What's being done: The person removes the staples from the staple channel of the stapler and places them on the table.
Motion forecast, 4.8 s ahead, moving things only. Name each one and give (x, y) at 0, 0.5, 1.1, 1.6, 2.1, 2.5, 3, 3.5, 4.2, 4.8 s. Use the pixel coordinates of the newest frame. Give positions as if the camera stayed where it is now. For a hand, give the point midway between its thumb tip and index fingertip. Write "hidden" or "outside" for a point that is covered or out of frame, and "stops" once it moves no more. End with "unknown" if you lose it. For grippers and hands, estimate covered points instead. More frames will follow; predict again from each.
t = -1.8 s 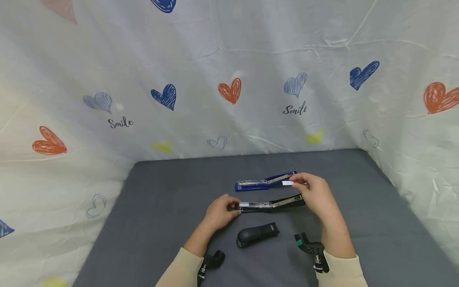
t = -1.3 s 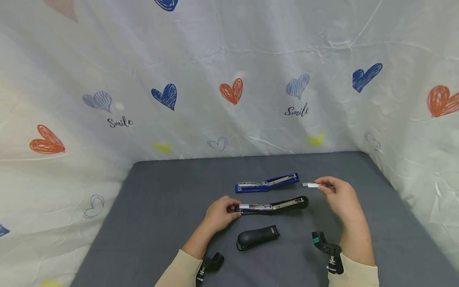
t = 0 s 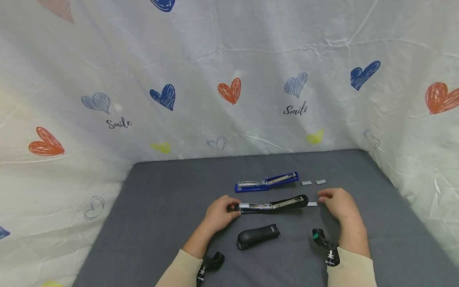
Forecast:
silver staple strip: (245, 205) (245, 205) (245, 205) (245, 205) (243, 206) (243, 204) (244, 201) (262, 191) (310, 184) (328, 203)
right hand: (318, 197) (309, 182) (269, 190) (250, 210) (244, 210) (240, 205) (245, 201) (264, 192) (312, 184) (332, 202)

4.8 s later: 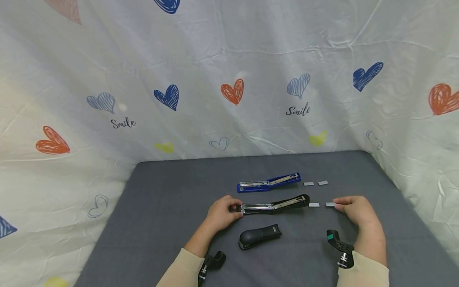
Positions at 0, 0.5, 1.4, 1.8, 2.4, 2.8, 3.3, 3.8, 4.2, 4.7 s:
black stapler: (259, 237) (259, 237) (259, 237) (248, 238) (246, 236) (249, 235) (261, 239) (268, 237) (268, 237) (264, 238)
left hand: (241, 209) (242, 210) (241, 210) (235, 214) (244, 245) (244, 243) stops
right hand: (335, 203) (333, 202) (257, 225) (246, 242) (242, 241) (245, 238) (271, 227) (299, 228) (307, 231) (275, 230)

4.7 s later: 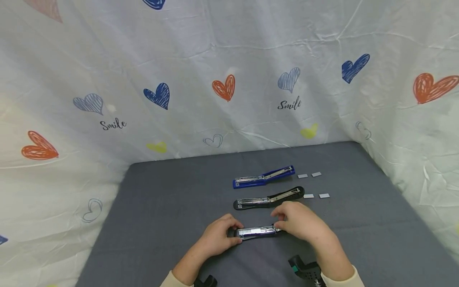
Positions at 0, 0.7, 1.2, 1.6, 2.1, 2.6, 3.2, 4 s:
silver staple strip: (252, 230) (252, 230) (253, 229) (268, 220) (301, 210) (318, 215) (316, 222) (317, 224)
right hand: (272, 223) (257, 233) (254, 230) (268, 222) (301, 211) (320, 215) (318, 223) (303, 204)

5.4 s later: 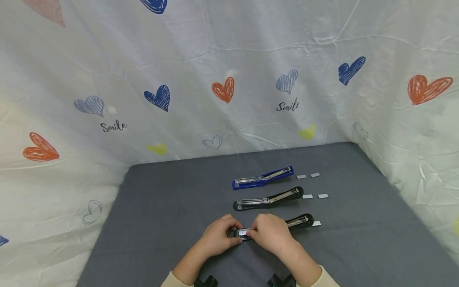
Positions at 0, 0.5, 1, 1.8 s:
right hand: (247, 236) (244, 231) (249, 227) unknown

